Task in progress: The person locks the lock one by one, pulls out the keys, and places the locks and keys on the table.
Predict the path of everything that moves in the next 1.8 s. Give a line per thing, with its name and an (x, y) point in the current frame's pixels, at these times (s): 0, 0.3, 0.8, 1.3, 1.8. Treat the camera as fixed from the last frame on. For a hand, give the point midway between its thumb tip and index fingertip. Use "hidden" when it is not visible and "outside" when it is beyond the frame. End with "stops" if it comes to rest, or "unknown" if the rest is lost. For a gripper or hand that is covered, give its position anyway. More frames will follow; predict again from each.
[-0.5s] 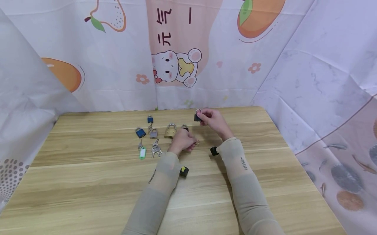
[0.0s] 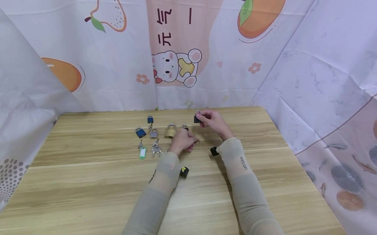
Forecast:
left hand: (199, 141) (198, 131) (197, 125) (199, 127) (201, 130)
right hand: (200, 116) (200, 118) (199, 120) (199, 121) (199, 124)

